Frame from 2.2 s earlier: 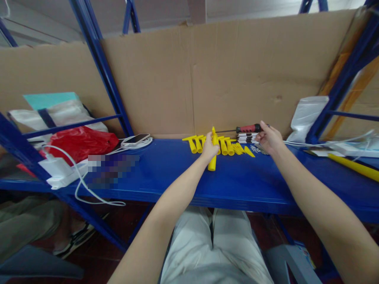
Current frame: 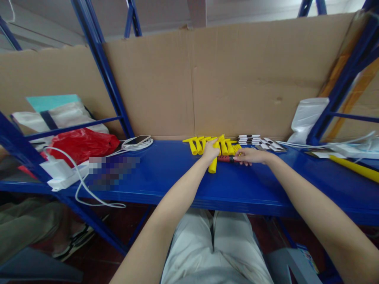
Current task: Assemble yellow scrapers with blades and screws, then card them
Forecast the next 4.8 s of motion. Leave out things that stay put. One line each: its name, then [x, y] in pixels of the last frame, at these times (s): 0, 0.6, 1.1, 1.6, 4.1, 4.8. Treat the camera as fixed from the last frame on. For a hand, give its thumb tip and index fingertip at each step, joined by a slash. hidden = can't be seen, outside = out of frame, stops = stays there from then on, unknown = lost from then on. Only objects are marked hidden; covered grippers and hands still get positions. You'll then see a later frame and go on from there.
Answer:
yellow scraper: hidden [216, 156] [218, 157] [219, 157] [220, 156] [202, 140]
black and white packaging card: [274, 145] [274, 145] [274, 145] [274, 145] [243, 125] [236, 133]
right hand: [230, 159]/[236, 160] [229, 160]/[236, 162] [229, 159]/[237, 161] [245, 147]/[249, 152] [250, 129]/[256, 131] [244, 132]/[248, 134]

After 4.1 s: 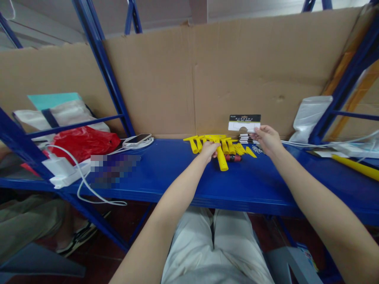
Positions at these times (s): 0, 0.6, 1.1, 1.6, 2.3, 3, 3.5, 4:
yellow scraper: [220, 155] [203, 139] [217, 142] [237, 156] [241, 159] [240, 158] [248, 151] hidden
black and white packaging card: [244, 124] [237, 132] [227, 138] [229, 135] [225, 145] [221, 143] [228, 141] hidden
left hand: [220, 144]/[218, 142] [198, 135]/[199, 135] [211, 134]/[212, 136] [218, 133]/[225, 137] [221, 143]/[219, 138] [213, 140]/[212, 137] [214, 140]/[214, 138] [216, 142]/[215, 138]
right hand: [252, 127]/[257, 129] [245, 131]/[249, 132] [234, 136]/[238, 138] [235, 134]/[239, 137] [234, 141]/[236, 143] [227, 154]/[222, 147] [238, 152]/[231, 151] unknown

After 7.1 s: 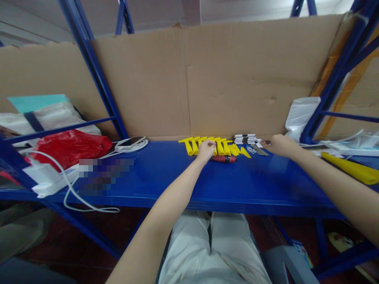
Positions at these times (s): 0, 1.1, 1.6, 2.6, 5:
yellow scraper: [188, 146] [188, 145] [201, 135] [223, 148] [207, 153]
left hand: [212, 146]/[216, 145] [193, 143]/[192, 140] [200, 138]/[199, 133] [222, 155]/[223, 151] [216, 149]/[213, 147]

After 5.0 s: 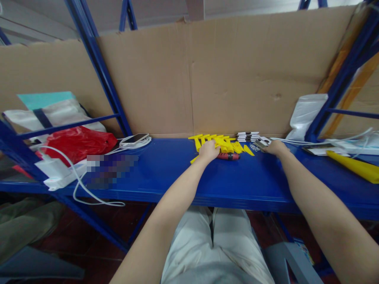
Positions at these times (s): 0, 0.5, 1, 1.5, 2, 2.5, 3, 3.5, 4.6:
yellow scraper: [210, 150] [210, 150] [210, 150] [211, 150] [211, 150] [213, 149] [214, 150] [215, 150] [217, 153]
metal scraper blade: [262, 146] [263, 146] [249, 144] [232, 141] [227, 144] [229, 142] [229, 142] [231, 142] [234, 145]
left hand: [219, 146]/[216, 145] [219, 146]/[216, 145] [219, 146]/[216, 145] [219, 147]/[216, 145] [220, 146]/[218, 143] [222, 146]/[221, 139] [223, 147]/[226, 142] [224, 146]/[229, 140] [231, 151]/[238, 144]

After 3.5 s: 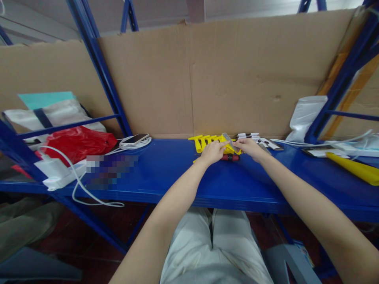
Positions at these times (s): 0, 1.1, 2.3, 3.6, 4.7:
small yellow clamp plate: hidden hidden [246, 148] [241, 141] [233, 148]
left hand: [224, 147]/[229, 141] [231, 152]/[238, 145] [223, 148]/[226, 142] [226, 151]/[226, 139] [228, 151]/[229, 144]
right hand: [229, 143]/[233, 148] [232, 141]/[236, 145] [249, 149]/[250, 148] [238, 138]/[238, 137] [230, 143]/[234, 144]

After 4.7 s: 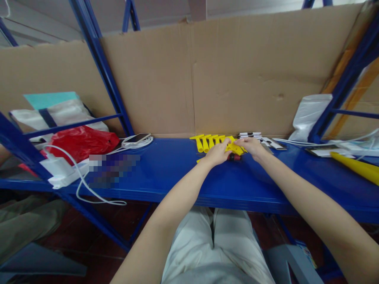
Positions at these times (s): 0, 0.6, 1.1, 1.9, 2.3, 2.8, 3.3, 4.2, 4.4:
left hand: [230, 150]/[231, 143] [228, 150]/[231, 145] [228, 150]/[231, 146] [229, 152]/[231, 148] [233, 152]/[236, 150] [233, 153]/[236, 151] [234, 153]/[236, 152] [225, 152]/[231, 142] [223, 152]/[228, 144]
right hand: [232, 143]/[236, 144] [253, 138]/[251, 140] [258, 150]/[255, 151] [246, 146]/[246, 148] [236, 142]/[237, 143] [235, 143]/[238, 142] [237, 143]/[239, 139] [230, 146]/[233, 149] [243, 143]/[242, 146]

